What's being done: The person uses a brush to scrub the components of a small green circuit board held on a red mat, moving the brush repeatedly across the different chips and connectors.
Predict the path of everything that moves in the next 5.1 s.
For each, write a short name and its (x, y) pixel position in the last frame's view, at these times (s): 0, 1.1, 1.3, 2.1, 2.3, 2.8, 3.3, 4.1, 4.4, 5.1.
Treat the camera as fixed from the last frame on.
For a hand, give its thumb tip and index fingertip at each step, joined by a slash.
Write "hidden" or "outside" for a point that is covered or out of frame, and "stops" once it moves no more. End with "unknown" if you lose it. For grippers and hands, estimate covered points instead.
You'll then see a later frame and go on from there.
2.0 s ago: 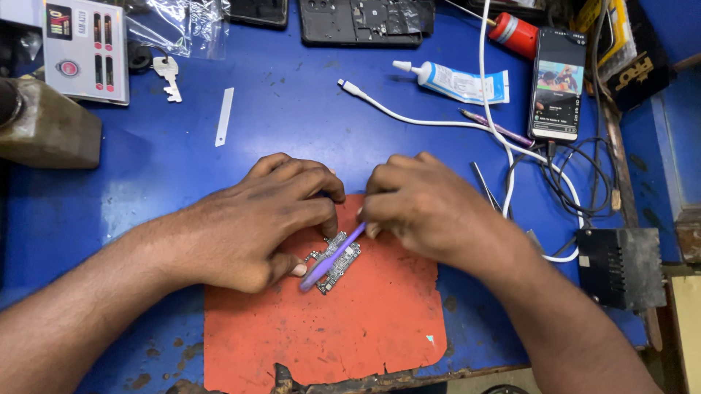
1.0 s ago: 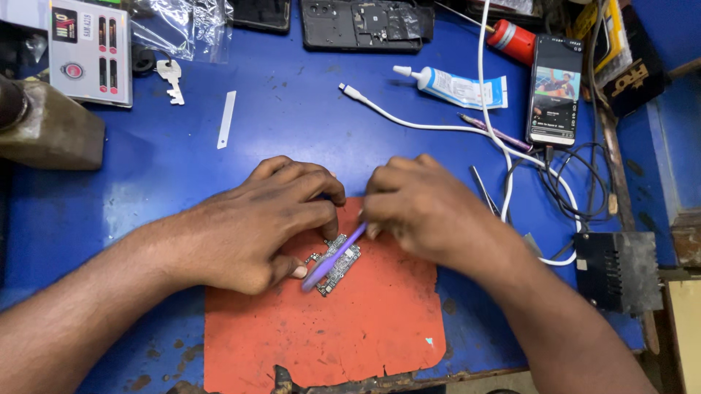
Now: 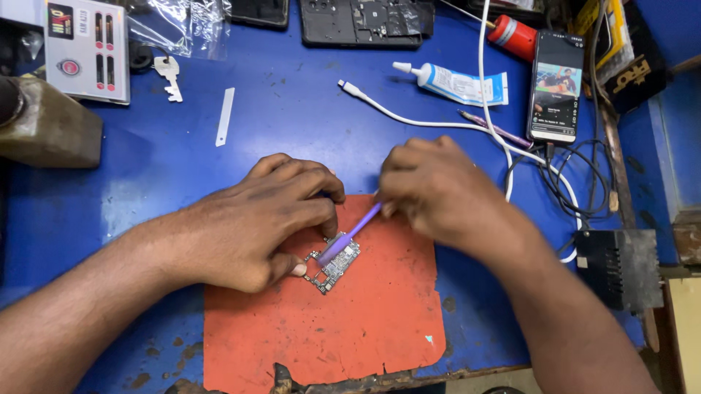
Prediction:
purple toothbrush: (367, 217) (365, 226) (374, 219) (383, 215) (360, 241) (383, 214) (360, 242) (357, 254) (363, 234) (354, 236)
right hand: (391, 206)/(386, 209) (393, 211)/(379, 213) (398, 210)/(390, 209) (399, 208)/(398, 200) (398, 228)/(385, 231) (400, 208)/(400, 200) (399, 231)/(385, 234) (388, 244)/(385, 245) (392, 220)/(383, 227) (388, 225)/(377, 232)

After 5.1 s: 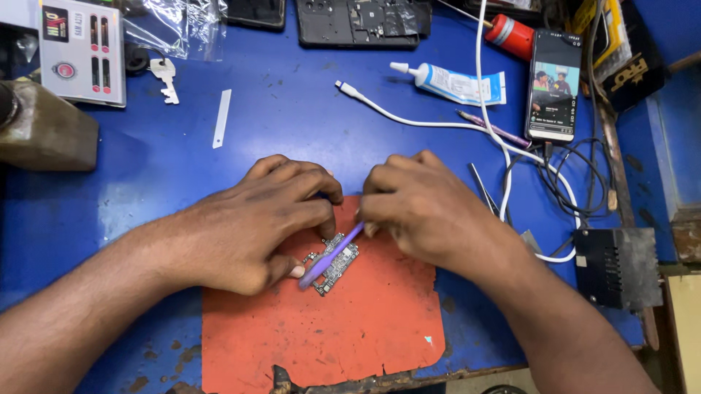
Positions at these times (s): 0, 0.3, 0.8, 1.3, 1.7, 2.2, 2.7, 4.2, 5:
purple toothbrush: (350, 235) (361, 224) (351, 231) (406, 138) (393, 181) (380, 206) (357, 237) (385, 208) (371, 223)
left hand: (294, 277)/(324, 238) (298, 280)/(323, 238) (294, 280)/(324, 238) (335, 300)/(315, 216) (299, 268)/(318, 231) (297, 269)/(317, 230) (289, 266)/(316, 228) (294, 267)/(316, 233) (291, 270)/(313, 234)
right hand: (385, 224)/(374, 231) (395, 211)/(376, 213) (387, 219)/(375, 224) (410, 136)/(419, 123) (406, 176)/(401, 161) (401, 192)/(394, 185) (391, 222)/(388, 222) (405, 192)/(402, 188) (396, 208)/(392, 210)

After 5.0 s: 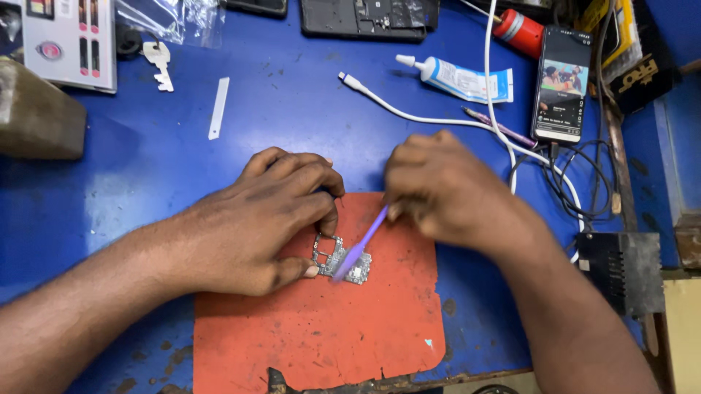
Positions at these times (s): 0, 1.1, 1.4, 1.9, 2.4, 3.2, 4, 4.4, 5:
purple toothbrush: (376, 223) (356, 233) (364, 225) (364, 232) (385, 206) (379, 217) (368, 237) (368, 238) (374, 221)
right hand: (402, 209)/(399, 211) (390, 216)/(387, 218) (399, 210)/(390, 210) (402, 216)/(394, 217) (402, 194)/(402, 186) (401, 200)/(398, 199) (401, 218)/(400, 218) (401, 221)/(402, 221) (403, 201)/(398, 207)

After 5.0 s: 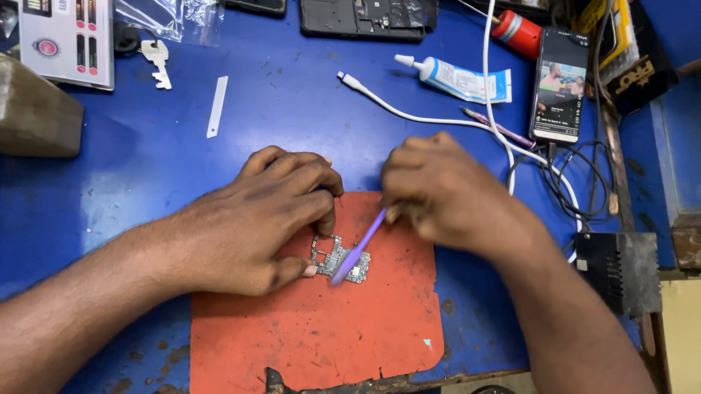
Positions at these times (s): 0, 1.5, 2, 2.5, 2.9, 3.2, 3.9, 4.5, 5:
purple toothbrush: (375, 224) (354, 247) (371, 219) (359, 238) (373, 215) (369, 217) (386, 214) (391, 221) (374, 248)
right hand: (404, 205)/(399, 210) (387, 226)/(382, 230) (388, 207)/(389, 203) (396, 225)/(385, 226) (390, 200)/(393, 200) (391, 205)/(393, 203) (404, 204)/(402, 196) (408, 211)/(412, 203) (406, 232)/(399, 229)

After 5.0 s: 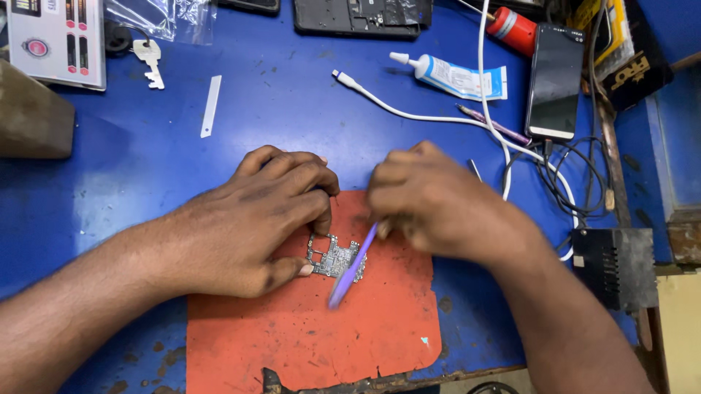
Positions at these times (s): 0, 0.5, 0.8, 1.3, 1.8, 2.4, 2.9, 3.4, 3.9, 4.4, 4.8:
purple toothbrush: (366, 243) (382, 213) (520, 69) (581, 34) (390, 175) (361, 230) (360, 222) (362, 229) (371, 211) (359, 236) (363, 224)
left hand: (286, 266)/(308, 233) (286, 265)/(308, 232) (292, 262)/(310, 231) (293, 265)/(310, 230) (300, 272)/(314, 226) (290, 267)/(309, 233) (286, 268)/(310, 235) (291, 268)/(314, 233) (288, 268)/(312, 235) (294, 268)/(312, 231) (288, 265)/(311, 230)
right hand: (397, 226)/(390, 223) (399, 204)/(398, 195) (544, 57)/(542, 63) (609, 27)/(597, 41) (406, 168)/(412, 154) (388, 219)/(382, 219) (390, 205)/(382, 207) (389, 219)/(383, 215) (392, 201)/(386, 197) (393, 220)/(386, 221) (390, 212)/(382, 211)

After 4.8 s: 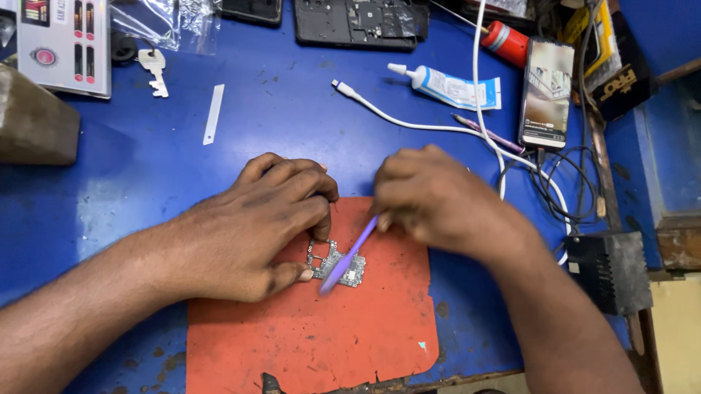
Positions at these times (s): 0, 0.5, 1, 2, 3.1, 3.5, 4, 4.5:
purple toothbrush: (365, 233) (377, 227) (352, 248) (364, 229) (365, 238) (383, 226) (393, 205) (369, 232)
small circuit board: (336, 264) (335, 266) (337, 265) (337, 264) (354, 244) stops
left hand: (293, 273)/(315, 238) (288, 274)/(309, 241) (298, 276)/(316, 241) (298, 278)/(309, 246) (311, 276)/(327, 243) (325, 271)/(341, 237) (310, 263)/(327, 238) (316, 270)/(335, 236)
right hand: (391, 222)/(383, 220) (395, 214)/(391, 210) (381, 233)/(377, 229) (389, 217)/(391, 210) (394, 228)/(386, 220) (403, 219)/(402, 207) (409, 199)/(406, 188) (403, 215)/(395, 215)

